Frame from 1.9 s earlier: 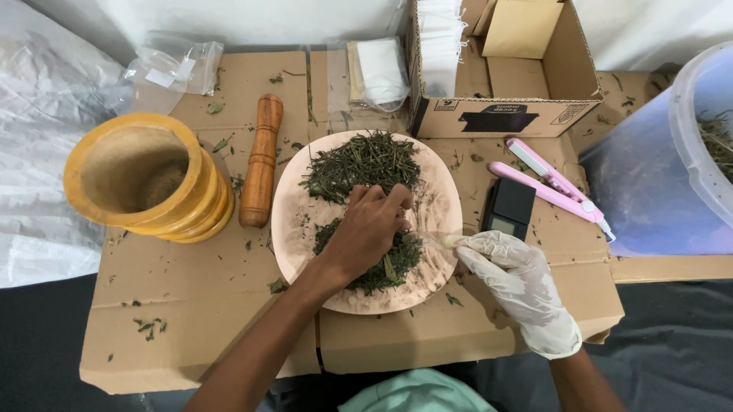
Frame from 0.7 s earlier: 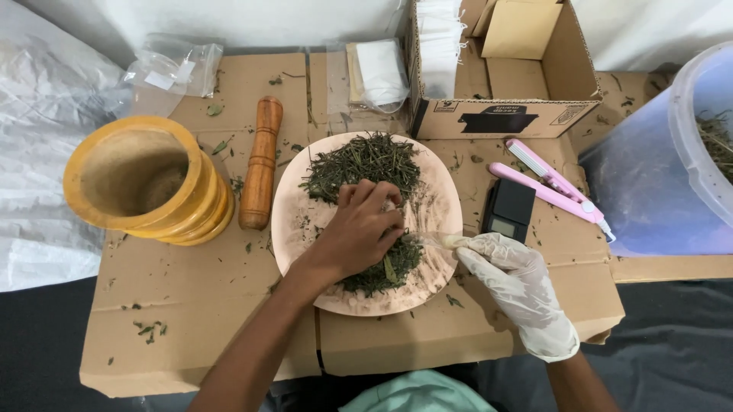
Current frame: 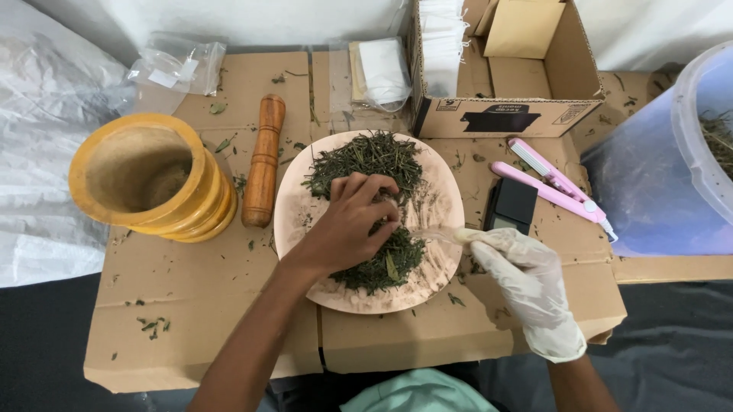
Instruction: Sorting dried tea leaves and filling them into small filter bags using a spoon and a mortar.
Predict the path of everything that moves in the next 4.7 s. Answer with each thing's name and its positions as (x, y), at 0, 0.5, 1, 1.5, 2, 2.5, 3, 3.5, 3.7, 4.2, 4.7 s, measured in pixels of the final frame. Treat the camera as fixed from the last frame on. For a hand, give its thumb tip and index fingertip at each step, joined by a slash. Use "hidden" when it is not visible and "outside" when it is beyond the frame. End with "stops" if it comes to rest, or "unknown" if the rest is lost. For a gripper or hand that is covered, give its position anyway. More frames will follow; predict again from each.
clear plastic spoon: (444, 235) (415, 245) (388, 218) (388, 243) (411, 250) (412, 243) (384, 259) (396, 264) (403, 255) (423, 258) (419, 259)
pile of fine tea leaves: (379, 261) (379, 261) (379, 261) (361, 255) (365, 254) (367, 255) (365, 254) (364, 255) (362, 256) (365, 256) (369, 256)
left hand: (396, 221)/(385, 229) (357, 218)/(360, 216) (339, 197)/(348, 191) (333, 194)/(343, 187) (336, 198)/(345, 192) (338, 200)/(346, 194) (336, 199)/(345, 194) (336, 202)/(345, 189) (336, 202)/(344, 190) (343, 208)/(349, 192) (365, 267)/(358, 259)
right hand: (466, 247)/(466, 237) (434, 258)/(428, 245) (397, 233)/(393, 215) (407, 254)/(399, 241) (428, 254)/(423, 246) (431, 253)/(423, 242) (406, 268)/(396, 262) (420, 266)/(408, 257) (436, 259)/(423, 259) (448, 260)/(436, 259) (446, 259)/(435, 249)

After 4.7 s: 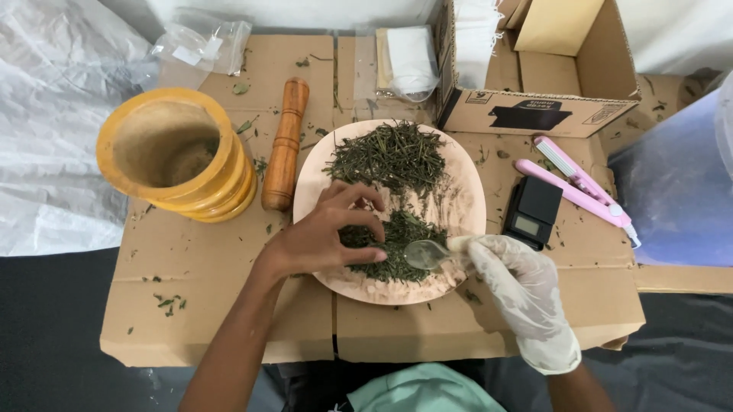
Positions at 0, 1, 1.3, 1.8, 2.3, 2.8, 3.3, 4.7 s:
clear plastic spoon: (441, 253) (450, 255) (456, 247) (459, 240) (465, 216) (443, 216) (434, 221) (432, 217)
left hand: (384, 257)/(377, 249) (394, 259)/(397, 253) (391, 241)/(393, 239) (374, 199)/(382, 197) (370, 193)/(374, 193) (379, 206)/(380, 203) (374, 203)/(379, 200) (381, 217)/(380, 216)
right hand: (469, 255)/(458, 243) (479, 242)/(468, 249) (489, 235)/(477, 239) (491, 231)/(481, 237) (485, 215)/(481, 215) (463, 217)/(455, 211) (449, 219)/(439, 218) (440, 208)/(435, 210)

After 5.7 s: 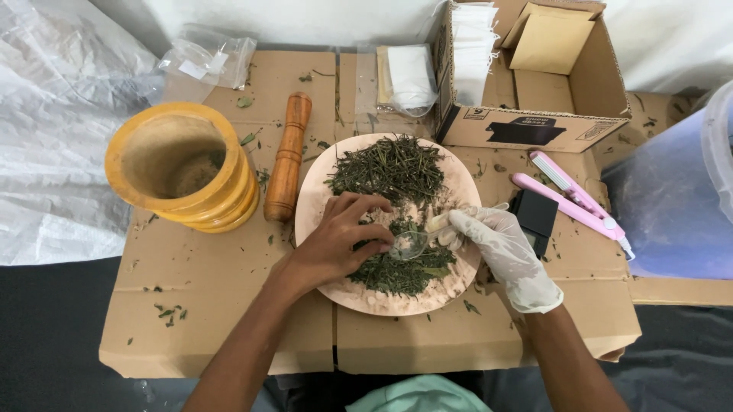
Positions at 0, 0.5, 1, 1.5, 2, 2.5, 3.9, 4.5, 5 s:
clear plastic spoon: (427, 235) (430, 228) (424, 238) (423, 237) (426, 236) (427, 238) (430, 235) (438, 244) (440, 245)
left hand: (387, 245)/(388, 245) (383, 241)/(385, 242) (383, 243)/(381, 245) (384, 245)/(381, 244) (386, 243)/(392, 237) (390, 260)/(392, 254) (390, 249)/(382, 248) (384, 232)/(391, 230) (381, 206)/(381, 200)
right hand: (444, 213)/(438, 234) (448, 208)/(444, 223) (436, 219)/(429, 230) (433, 208)/(428, 235) (454, 209)/(436, 220) (450, 215)/(433, 224) (459, 215)/(445, 225) (463, 226)/(453, 234) (465, 225)/(457, 228)

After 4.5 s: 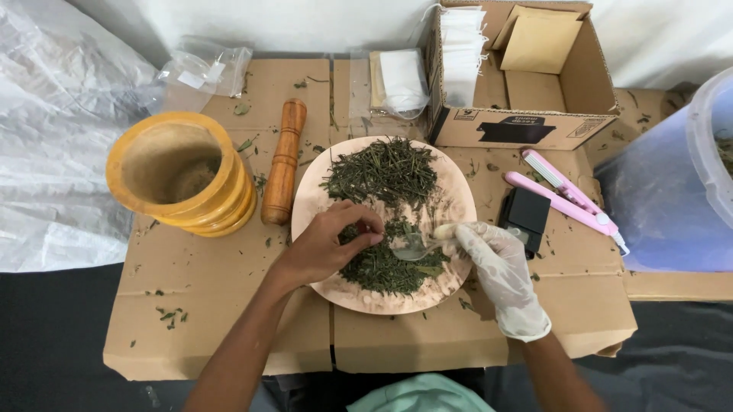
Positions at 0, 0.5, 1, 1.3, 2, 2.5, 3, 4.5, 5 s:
clear plastic spoon: (432, 244) (432, 244) (438, 229) (419, 213) (415, 221) (428, 241) (455, 229) (454, 229) (397, 216)
left hand: (377, 233)/(385, 230) (374, 208)/(375, 202) (370, 159)/(379, 153) (358, 186)/(365, 184) (352, 192)/(362, 188) (353, 195)/(362, 191) (355, 199)/(365, 193) (358, 199)/(368, 193) (352, 196)/(364, 188)
right hand: (456, 225)/(447, 233) (457, 224)/(449, 228) (464, 215)/(461, 218) (434, 215)/(427, 204) (429, 232)/(422, 221) (440, 241)/(431, 238) (468, 233)/(463, 228) (484, 237)/(473, 230) (401, 223)/(397, 207)

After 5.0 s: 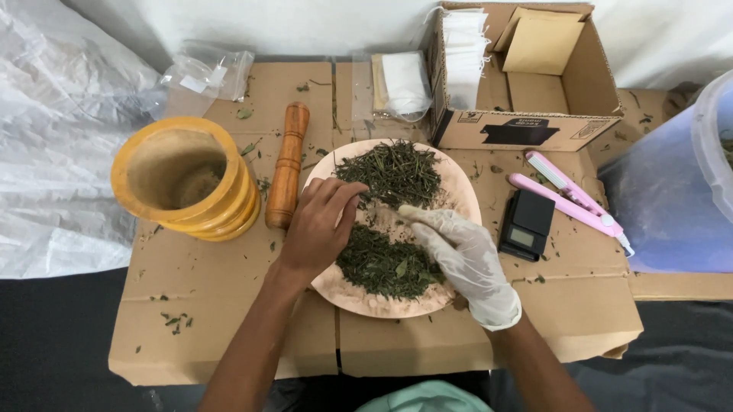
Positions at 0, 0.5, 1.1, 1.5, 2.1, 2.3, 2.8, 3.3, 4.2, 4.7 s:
clear plastic spoon: (401, 217) (380, 222) (425, 234) (443, 235) (464, 234) (471, 247) (487, 277) stops
plastic packet of filter bags: (400, 85) (400, 85) (400, 85) (400, 85) (400, 85) (400, 85) (400, 85) (404, 78) (385, 81) (377, 85)
left hand: (356, 198)/(368, 191) (352, 196)/(363, 189) (353, 198)/(365, 193) (353, 199)/(366, 193) (371, 210)/(376, 198) (372, 214)/(375, 194) (393, 194)/(397, 180) (392, 106)/(395, 88) (367, 92)/(385, 78) (360, 97)/(384, 85)
right hand: (405, 225)/(401, 209) (390, 233)/(382, 218) (435, 248)/(426, 236) (455, 238)/(444, 228) (469, 235)/(471, 216) (482, 258)/(479, 242) (495, 229)/(489, 211) (400, 127)/(400, 108) (390, 101)/(386, 85) (380, 106)/(380, 98)

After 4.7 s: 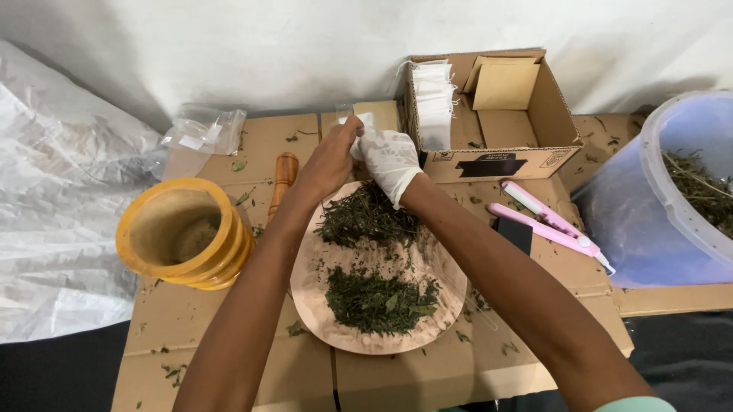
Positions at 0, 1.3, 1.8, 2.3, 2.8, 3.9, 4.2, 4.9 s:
white filter bag: (362, 135) (411, 182) (388, 234) (384, 239) (400, 259) (398, 268) (399, 268) (412, 279)
left hand: (342, 146)/(363, 134) (377, 163)/(396, 173) (376, 239)/(379, 229) (395, 260)/(394, 243) (406, 266)/(404, 250) (409, 264)/(412, 261) (405, 261)/(414, 261) (415, 267)/(422, 265)
right hand: (364, 150)/(364, 142) (436, 171)/(433, 175) (395, 253)/(391, 249) (401, 263)/(398, 253) (407, 267)/(412, 258) (423, 285)/(417, 271) (419, 285)/(419, 268) (405, 304)/(403, 277)

